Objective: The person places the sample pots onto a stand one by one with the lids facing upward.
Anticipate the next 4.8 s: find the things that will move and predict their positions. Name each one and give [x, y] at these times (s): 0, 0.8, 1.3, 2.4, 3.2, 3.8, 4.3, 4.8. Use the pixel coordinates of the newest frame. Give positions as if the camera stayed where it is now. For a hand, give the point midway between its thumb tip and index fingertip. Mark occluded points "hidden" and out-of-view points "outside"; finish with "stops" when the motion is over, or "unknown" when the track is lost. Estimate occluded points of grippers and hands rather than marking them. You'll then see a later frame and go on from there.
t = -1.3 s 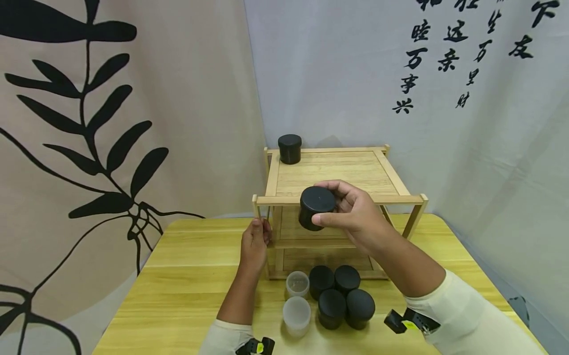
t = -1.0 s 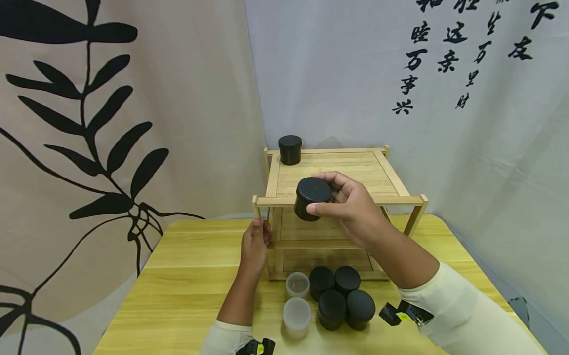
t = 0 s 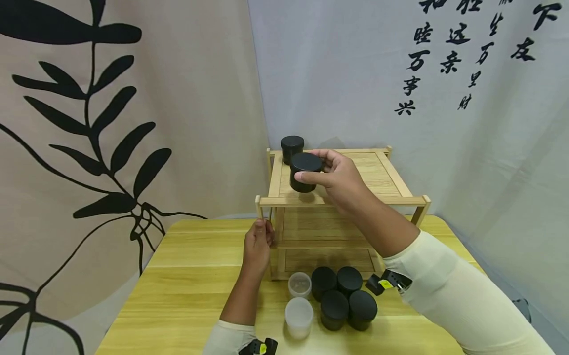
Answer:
black lidded sample pot: [306, 172] [307, 162] [303, 160] [291, 162] stops
right hand: [297, 165] [298, 154] [295, 150] [284, 155] [287, 159] [304, 167] [302, 182] [298, 200]

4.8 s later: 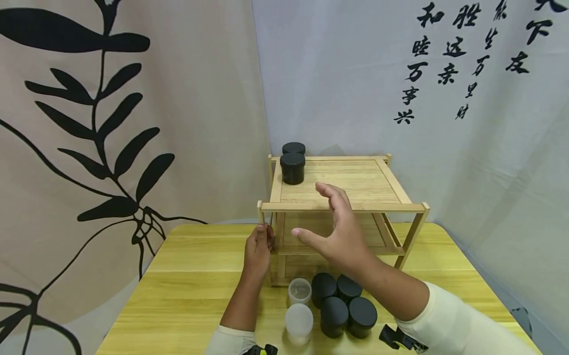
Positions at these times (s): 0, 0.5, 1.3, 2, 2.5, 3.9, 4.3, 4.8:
right hand: [300, 205] [305, 222] [316, 237] [332, 244] [343, 270] [362, 287] [359, 299] [356, 306]

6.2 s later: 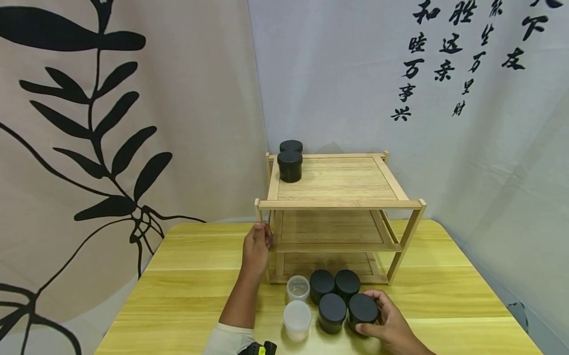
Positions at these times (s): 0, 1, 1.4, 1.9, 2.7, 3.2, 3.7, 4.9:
black lidded sample pot: [363, 313] [369, 300] [368, 298] [365, 288] [350, 276] [346, 266] [338, 247] [312, 195]
right hand: [354, 305] [360, 296] [360, 292] [355, 283] [341, 272] [336, 258] [329, 240] [305, 186]

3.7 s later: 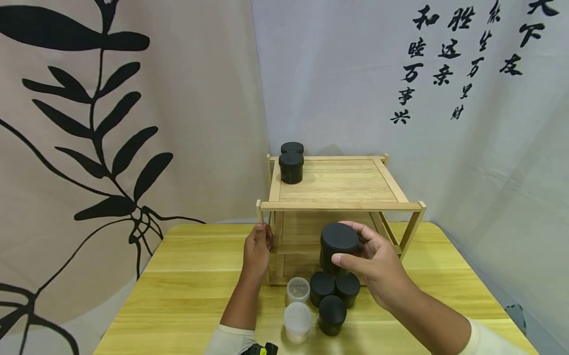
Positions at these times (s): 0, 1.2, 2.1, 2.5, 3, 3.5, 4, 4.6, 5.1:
black lidded sample pot: [339, 248] [314, 196] [300, 175] [295, 177] [294, 180] stops
right hand: [330, 240] [307, 187] [292, 166] [288, 168] [288, 170] [286, 170] [287, 171] [294, 171] [303, 172]

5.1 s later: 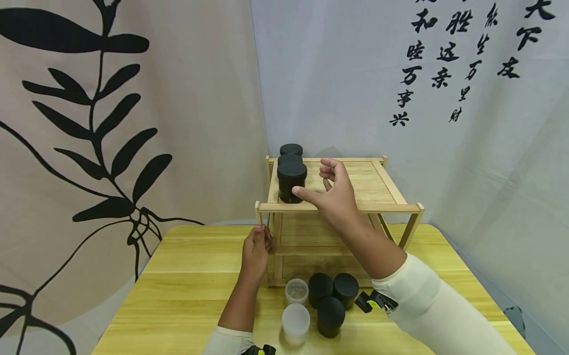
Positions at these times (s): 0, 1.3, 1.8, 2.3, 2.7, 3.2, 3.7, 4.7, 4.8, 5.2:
right hand: [303, 174] [308, 212] [306, 231] [308, 264] [308, 280] [311, 286] [317, 285] [332, 279] stops

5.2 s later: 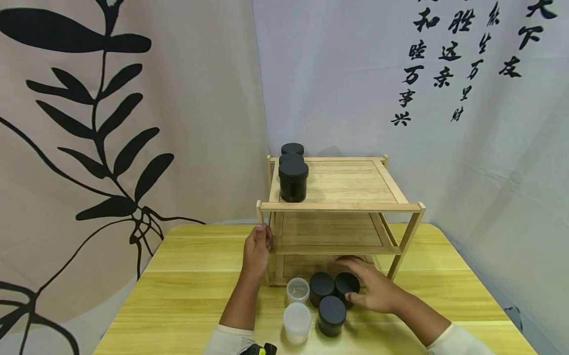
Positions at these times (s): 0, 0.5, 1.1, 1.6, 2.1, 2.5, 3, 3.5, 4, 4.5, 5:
black lidded sample pot: [347, 289] [347, 289] [348, 289] [348, 289] [349, 290] [353, 290] [358, 289] [361, 290] [360, 291] stops
right hand: [332, 276] [334, 276] [339, 280] [338, 283] [340, 286] [344, 284] [348, 282] [352, 283] [351, 285] [348, 284] [345, 286]

